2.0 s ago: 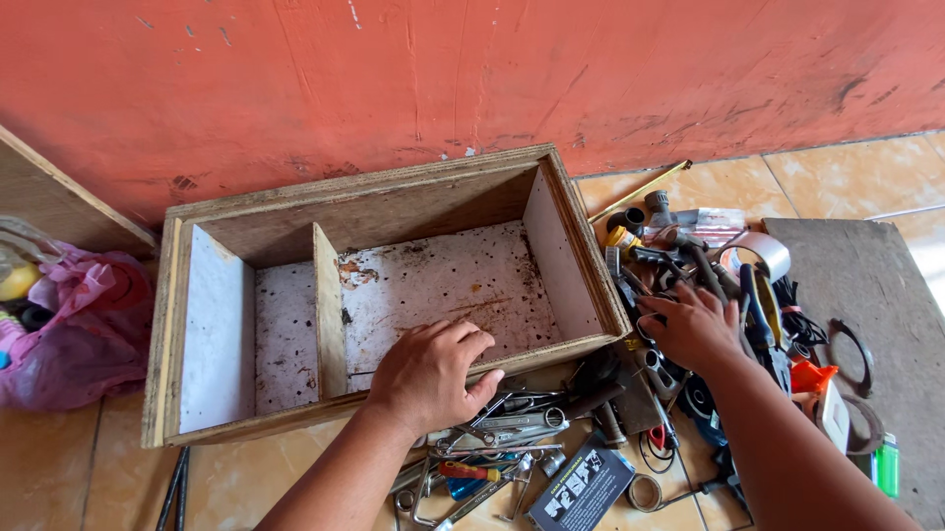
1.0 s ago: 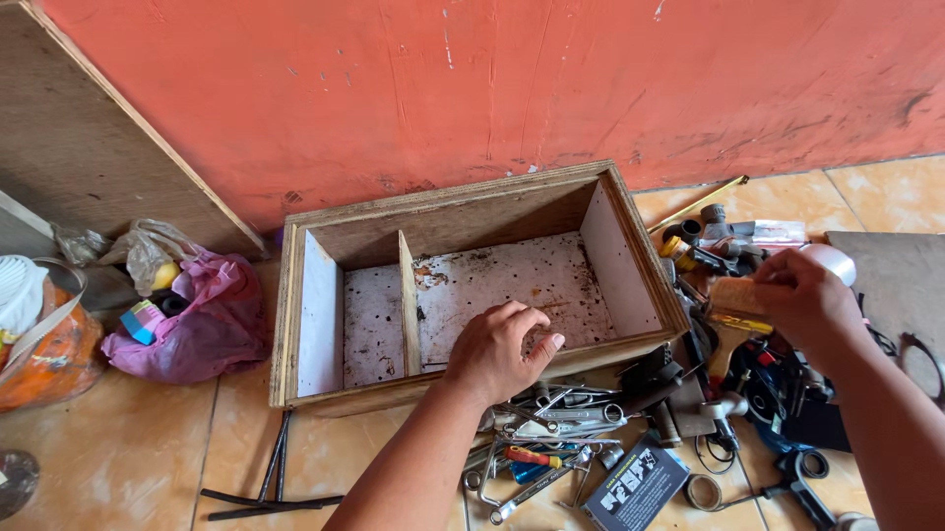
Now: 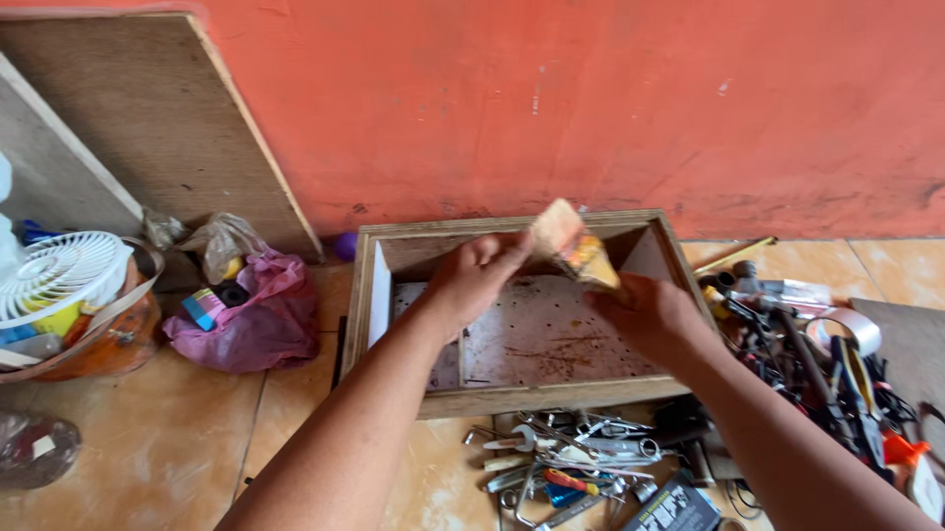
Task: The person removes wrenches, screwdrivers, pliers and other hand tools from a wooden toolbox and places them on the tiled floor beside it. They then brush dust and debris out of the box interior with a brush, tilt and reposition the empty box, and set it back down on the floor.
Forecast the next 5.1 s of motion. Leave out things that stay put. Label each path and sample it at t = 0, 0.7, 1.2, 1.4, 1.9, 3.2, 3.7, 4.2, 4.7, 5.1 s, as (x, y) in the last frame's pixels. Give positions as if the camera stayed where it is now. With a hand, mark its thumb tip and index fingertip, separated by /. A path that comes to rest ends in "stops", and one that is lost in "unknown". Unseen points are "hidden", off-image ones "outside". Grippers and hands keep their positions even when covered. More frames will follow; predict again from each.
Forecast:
wooden toolbox with white interior: (520, 317) (531, 301) (537, 286) (542, 290) (538, 311) (546, 322) (547, 315) (535, 319) (547, 316) (545, 319)
paintbrush with red-tipped handle: (586, 258) (707, 258) (743, 270) (748, 282) (662, 332) (504, 271) (537, 260) (654, 284) (490, 338) (401, 265)
left hand: (525, 241)/(525, 252) (384, 294)/(371, 286) (367, 260)/(326, 238) (341, 209)/(321, 205) (349, 197)/(340, 209) (353, 213)/(354, 226) (351, 212)/(352, 227) (349, 213)/(349, 224) (329, 215)/(341, 214) (329, 222)/(343, 216)
right hand: (598, 300)/(615, 299) (687, 298)/(712, 303) (704, 297)/(726, 314) (705, 309)/(727, 324) (670, 331)/(690, 330) (510, 308)/(526, 296) (586, 288)/(556, 255) (656, 322)/(654, 290) (537, 372)/(520, 341) (393, 311)/(409, 282)

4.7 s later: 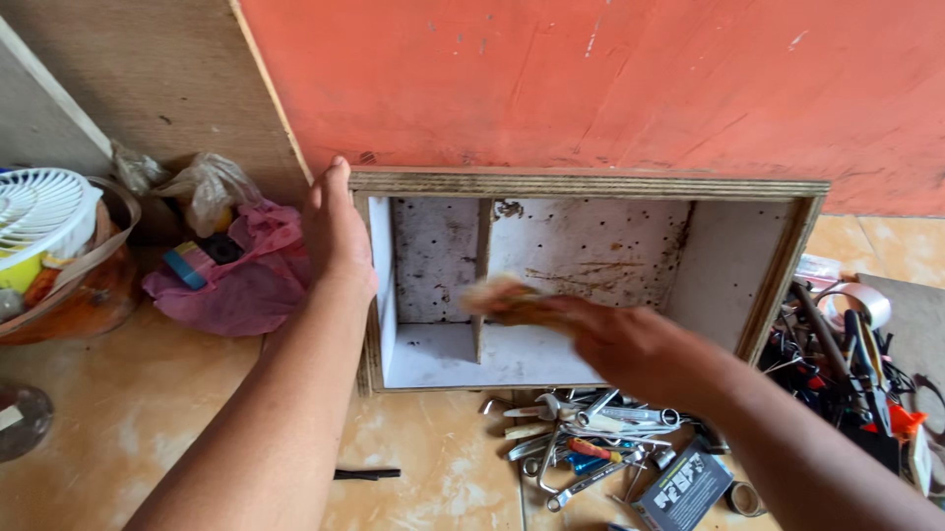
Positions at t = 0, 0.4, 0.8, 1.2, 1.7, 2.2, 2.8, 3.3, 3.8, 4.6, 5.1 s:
wooden toolbox with white interior: (579, 283) (582, 287) (574, 287) (575, 286) (575, 289) (576, 284) (579, 295) (582, 289) (587, 291) stops
paintbrush with red-tipped handle: (524, 307) (416, 223) (459, 243) (444, 295) (418, 329) (438, 328) (513, 271) (509, 326) (516, 317) (515, 315) (595, 322)
left hand: (337, 161)/(347, 161) (338, 169)/(352, 163) (343, 169)/(359, 163) (342, 170)/(357, 168) (339, 177)/(358, 174) (341, 174)/(357, 169) (338, 171)/(356, 176) (340, 170)/(347, 166) (341, 174)/(350, 172) (337, 188)/(355, 193) (337, 184)/(351, 189)
right hand: (577, 344)/(553, 310) (405, 275)/(421, 243) (447, 300)/(458, 262) (439, 329)/(441, 290) (434, 367)/(421, 326) (463, 368)/(452, 338) (514, 316)/(514, 280) (533, 349)/(514, 318) (530, 317)/(533, 302) (517, 300)/(522, 294) (601, 319)/(606, 309)

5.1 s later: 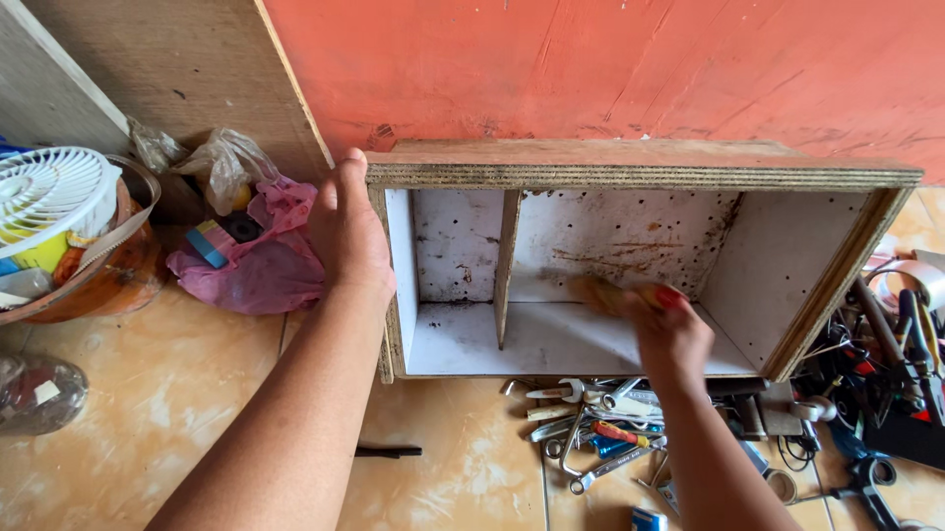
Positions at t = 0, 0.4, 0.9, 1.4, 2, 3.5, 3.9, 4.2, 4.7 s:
wooden toolbox with white interior: (620, 268) (615, 268) (609, 263) (606, 263) (606, 256) (582, 256) (584, 255) (601, 259) (611, 272)
paintbrush with red-tipped handle: (620, 299) (533, 293) (565, 266) (719, 247) (724, 224) (463, 274) (473, 256) (646, 291) (936, 316)
left hand: (352, 155)/(367, 161) (348, 148)/(368, 155) (352, 141)/(369, 148) (353, 136)/(369, 146) (353, 132)/(373, 144) (352, 147)/(371, 147) (352, 142)/(374, 150) (350, 145)/(370, 160) (351, 156)/(351, 176)
right hand: (627, 296)/(632, 286) (551, 327)/(548, 310) (592, 312)/(596, 290) (710, 256)/(719, 245) (707, 251)/(716, 229) (460, 301)/(465, 280) (484, 302)/(487, 276) (689, 221)/(665, 241) (917, 181)/(876, 228)

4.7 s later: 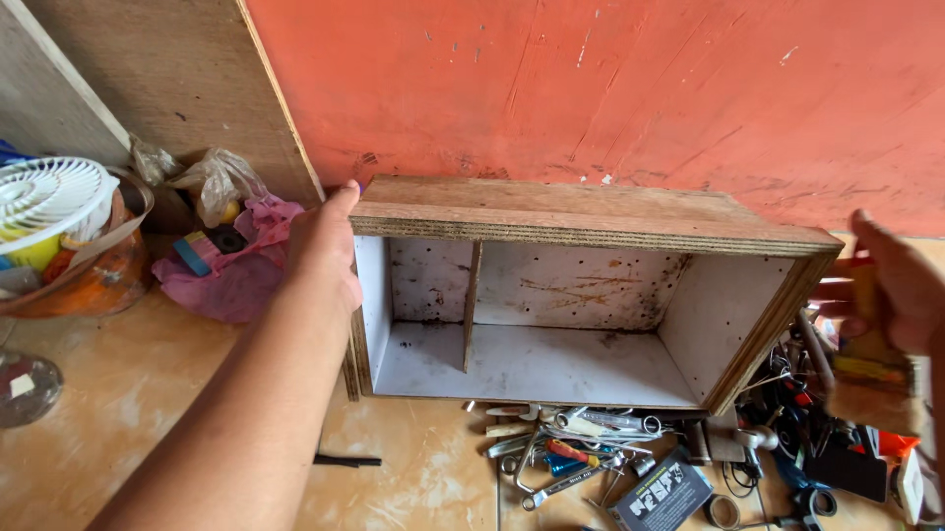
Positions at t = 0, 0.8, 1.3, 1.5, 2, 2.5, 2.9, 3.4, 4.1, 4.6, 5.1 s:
wooden toolbox with white interior: (576, 292) (560, 189) (546, 268) (550, 278) (557, 282) (556, 288) (561, 258) (559, 228) (585, 234) (562, 304) (554, 286)
paintbrush with red-tipped handle: (868, 347) (797, 294) (751, 381) (744, 405) (743, 431) (757, 436) (764, 385) (747, 342) (904, 313) (838, 346) (730, 302)
left hand: (352, 178)/(351, 197) (345, 204)/(338, 200) (346, 315)/(365, 277) (334, 316)/(371, 320) (355, 333)/(371, 334) (359, 329)/(378, 335) (372, 330)/(358, 295) (386, 271)/(364, 255) (360, 185)/(342, 187) (358, 245)/(339, 251) (365, 227)/(347, 222)
right hand: (846, 226)/(815, 266) (772, 235)/(765, 221) (740, 316)/(722, 295) (769, 311)/(728, 320) (736, 328)/(714, 343) (730, 323)/(713, 343) (765, 268)/(738, 293) (747, 281)/(741, 252) (869, 203)/(874, 231) (786, 239)/(799, 270) (733, 270)/(728, 269)

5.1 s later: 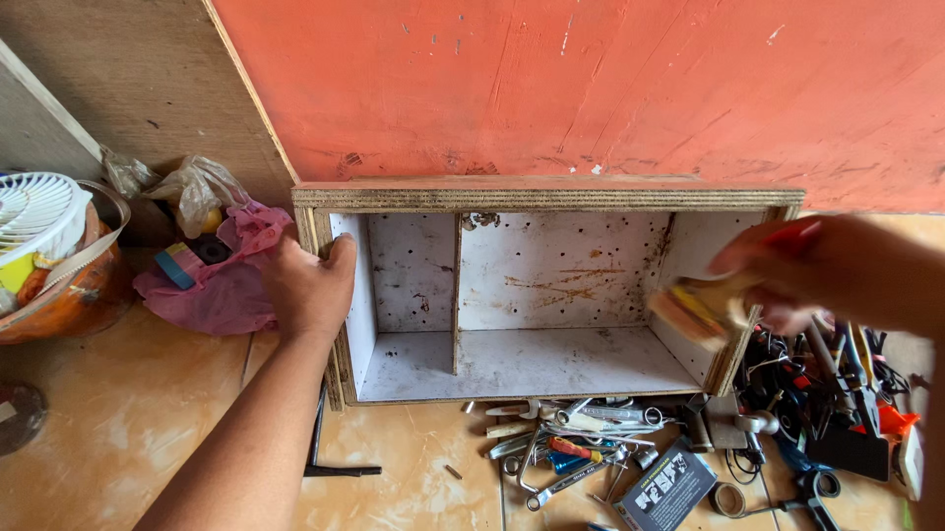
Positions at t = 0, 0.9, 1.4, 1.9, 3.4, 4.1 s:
wooden toolbox with white interior: (542, 291) (540, 287) (557, 277) (558, 277) (571, 292) (570, 289)
paintbrush with red-tipped handle: (721, 298) (643, 328) (569, 308) (507, 322) (570, 332) (591, 338)
left hand: (342, 240)/(322, 236) (349, 240)/(328, 235) (354, 262)/(333, 253) (357, 261)/(321, 243) (506, 258)/(488, 227) (532, 250)/(525, 220)
right hand: (723, 265)/(718, 263) (655, 341)/(635, 320) (564, 313)/(566, 312) (504, 347)/(489, 337) (571, 346)/(561, 339) (588, 349)/(579, 333)

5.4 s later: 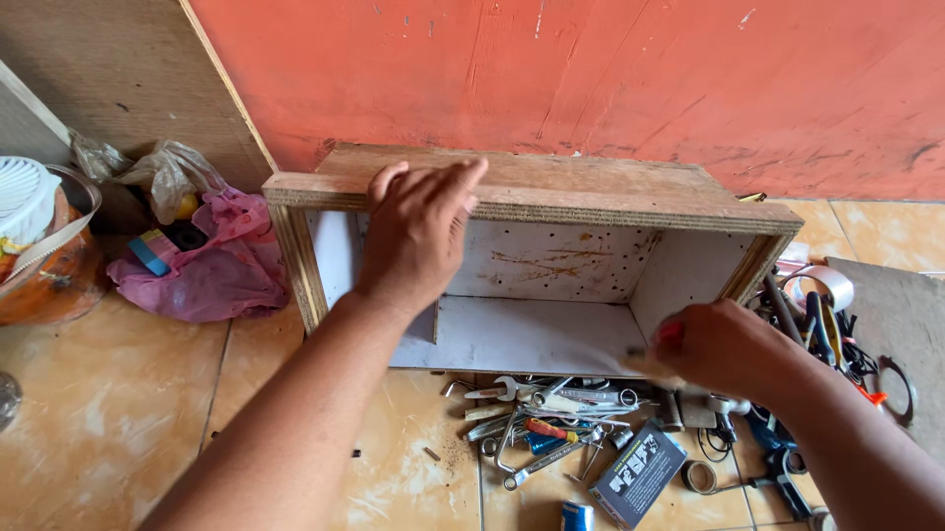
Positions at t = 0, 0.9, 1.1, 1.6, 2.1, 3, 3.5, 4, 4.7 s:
wooden toolbox with white interior: (529, 261) (513, 262) (507, 255) (506, 258) (509, 257) (505, 263) (518, 260) (514, 258) (514, 253)
paintbrush with red-tipped handle: (653, 351) (386, 297) (367, 333) (400, 324) (396, 327) (372, 360) (422, 327) (428, 358) (449, 433)
left hand: (472, 191)/(480, 166) (310, 179)/(302, 162) (304, 186)/(300, 169) (311, 194)/(306, 177) (307, 191)/(304, 173) (310, 185)/(306, 167) (315, 176)/(310, 157) (311, 170)/(306, 149) (308, 161)/(306, 142)
right hand: (656, 347)/(664, 356) (379, 303)/(393, 301) (374, 342)/(378, 336) (404, 330)/(417, 335) (412, 331)/(414, 320) (376, 367)/(378, 360) (431, 339)/(433, 326) (430, 356)/(432, 348) (482, 413)/(470, 419)

